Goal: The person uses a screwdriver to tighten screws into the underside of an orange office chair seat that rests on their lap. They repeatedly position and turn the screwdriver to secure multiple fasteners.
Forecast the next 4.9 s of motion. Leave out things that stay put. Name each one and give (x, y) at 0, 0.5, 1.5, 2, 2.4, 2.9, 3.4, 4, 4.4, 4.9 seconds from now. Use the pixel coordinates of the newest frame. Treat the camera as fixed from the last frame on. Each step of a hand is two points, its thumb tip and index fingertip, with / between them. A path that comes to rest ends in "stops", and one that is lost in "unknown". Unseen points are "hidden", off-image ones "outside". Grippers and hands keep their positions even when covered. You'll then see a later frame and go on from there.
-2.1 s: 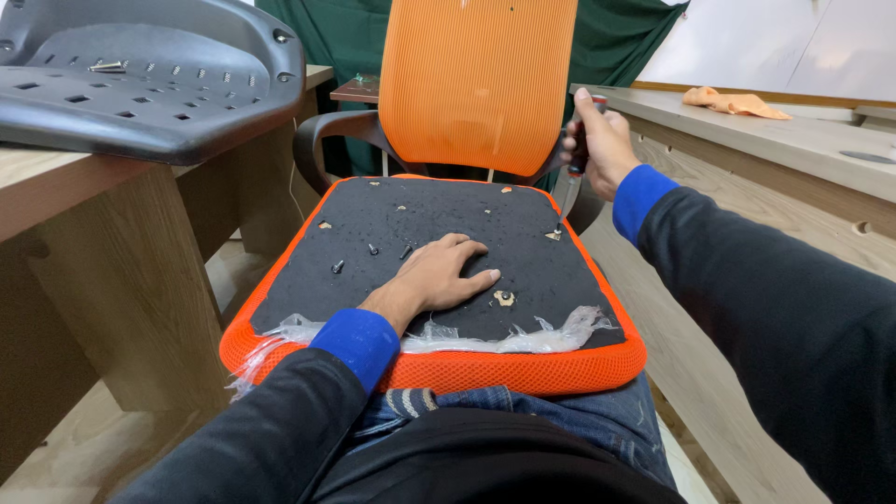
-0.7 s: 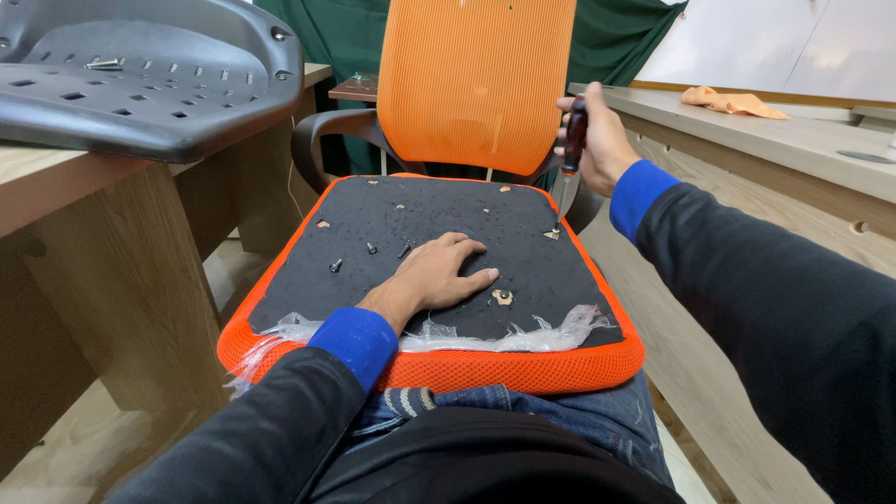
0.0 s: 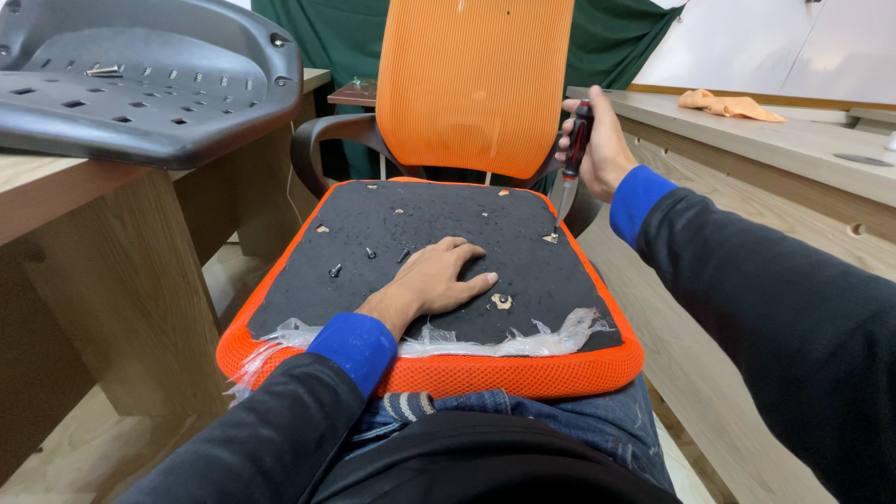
red and black screwdriver: (571, 169) (569, 172) (569, 175) (574, 169) (560, 168) (558, 165) (558, 166) (581, 168) (555, 167) (549, 168)
right hand: (597, 89)/(565, 106) (591, 92)/(567, 114) (575, 91)/(573, 109) (568, 151)/(579, 103) (546, 151)/(559, 102) (557, 149)/(567, 96) (552, 162)/(553, 96) (578, 169)/(598, 102) (547, 171)/(550, 102) (544, 164)/(541, 104)

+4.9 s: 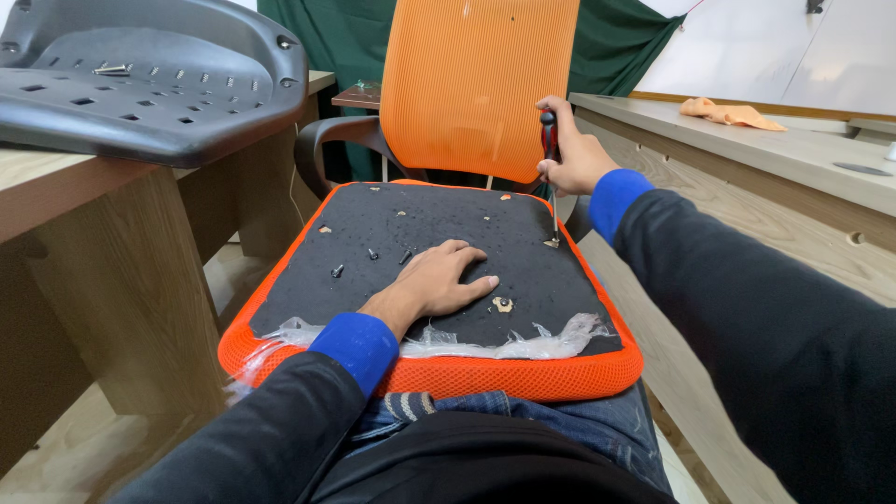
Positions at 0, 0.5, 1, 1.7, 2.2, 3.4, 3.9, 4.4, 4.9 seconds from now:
red and black screwdriver: (552, 171) (569, 168) (573, 168) (567, 168) (541, 166) (521, 249) (514, 246) (537, 207) (586, 164)
right hand: (547, 168)/(545, 108) (559, 166)/(573, 102) (560, 170)/(581, 104) (556, 161)/(572, 108) (528, 165)/(544, 119) (557, 239)/(569, 237) (520, 238)/(530, 236) (537, 198)/(539, 192) (597, 111)/(583, 116)

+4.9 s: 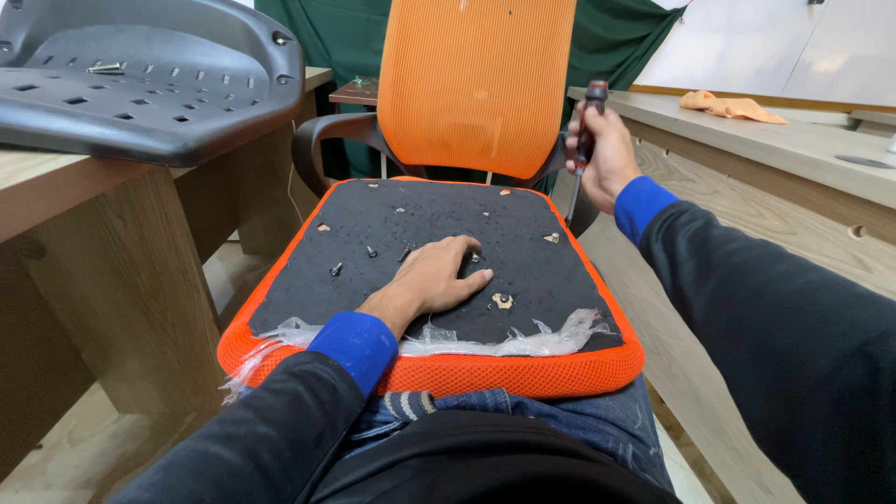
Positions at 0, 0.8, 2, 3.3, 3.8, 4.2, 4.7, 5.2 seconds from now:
red and black screwdriver: (582, 158) (577, 171) (565, 196) (577, 171) (577, 168) (573, 166) (565, 163) (552, 161)
right hand: (593, 104)/(579, 109) (608, 101)/(581, 130) (554, 169)/(562, 135) (606, 92)/(576, 128) (612, 86)/(583, 124) (592, 81)/(568, 119) (557, 142)/(561, 94) (539, 148)/(547, 104)

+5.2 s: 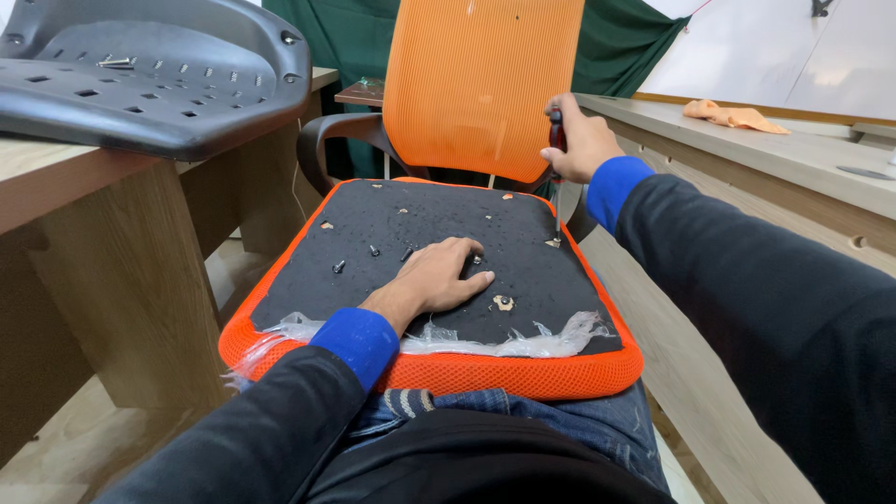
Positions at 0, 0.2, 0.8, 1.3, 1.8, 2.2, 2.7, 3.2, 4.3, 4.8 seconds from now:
red and black screwdriver: (557, 168) (573, 165) (625, 211) (574, 254) (569, 266) (570, 256) (641, 219) (621, 224) (596, 199) (589, 149)
right hand: (544, 155)/(553, 112) (561, 151)/(582, 109) (633, 198)/(659, 214) (565, 237)/(562, 255) (576, 240)/(559, 257) (570, 234)/(552, 257) (623, 206)/(612, 220) (601, 219)/(598, 223) (592, 207)/(593, 197) (605, 129)/(633, 115)

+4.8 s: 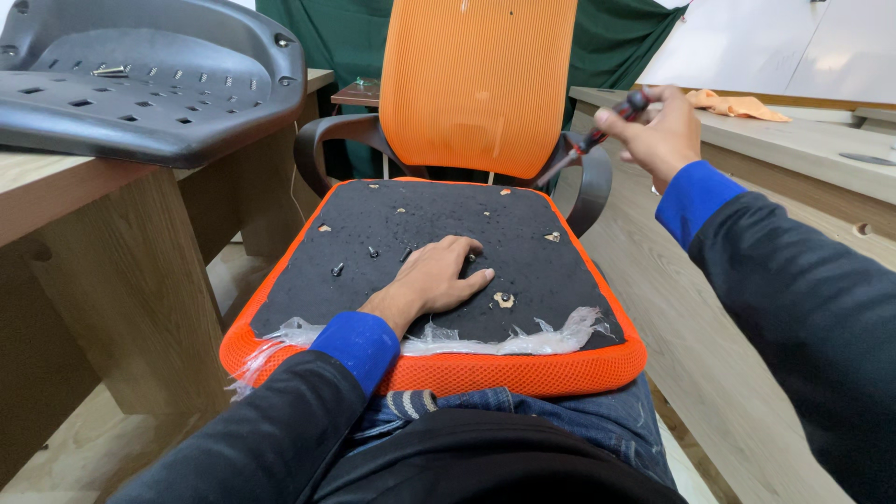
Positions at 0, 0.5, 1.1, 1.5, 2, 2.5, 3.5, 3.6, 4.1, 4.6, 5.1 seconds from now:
red and black screwdriver: (588, 141) (589, 164) (580, 166) (578, 163) (585, 164) (570, 164) (566, 163) (576, 165) (579, 163) (586, 166) (560, 165)
right hand: (604, 121)/(633, 106) (597, 129)/(613, 89) (581, 135)/(598, 97) (574, 149)/(595, 99) (576, 145)/(600, 99) (553, 150)/(577, 98) (553, 146)/(576, 88) (569, 146)/(591, 97) (572, 156)/(589, 100) (581, 161)/(605, 101) (554, 162)/(566, 94)

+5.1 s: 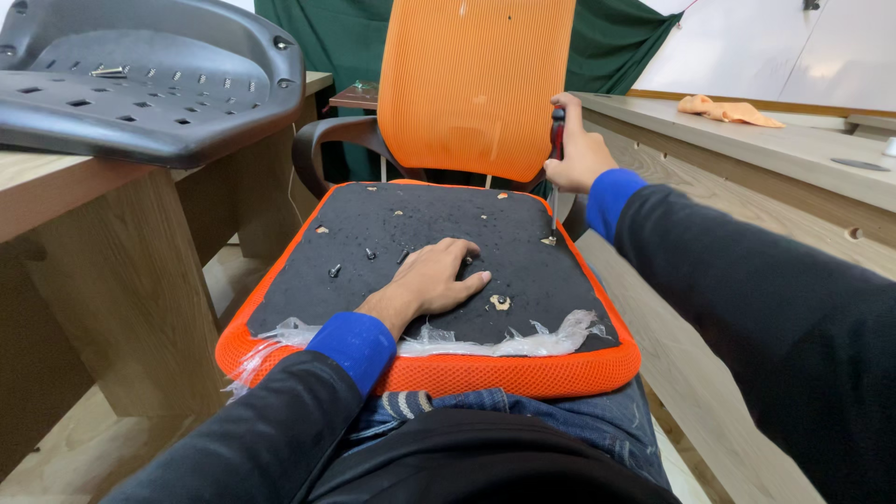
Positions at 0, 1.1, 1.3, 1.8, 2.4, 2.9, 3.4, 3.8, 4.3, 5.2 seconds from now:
red and black screwdriver: (556, 168) (562, 171) (564, 171) (572, 169) (561, 173) (557, 172) (548, 170) (549, 171) (556, 169) (575, 172)
right hand: (549, 165)/(561, 99) (552, 164)/(570, 99) (559, 166)/(574, 102) (568, 169)/(586, 102) (550, 168)/(568, 103) (545, 169)/(560, 101) (538, 167)/(552, 101) (538, 172)/(549, 103) (545, 169)/(563, 104) (564, 163)/(591, 102)

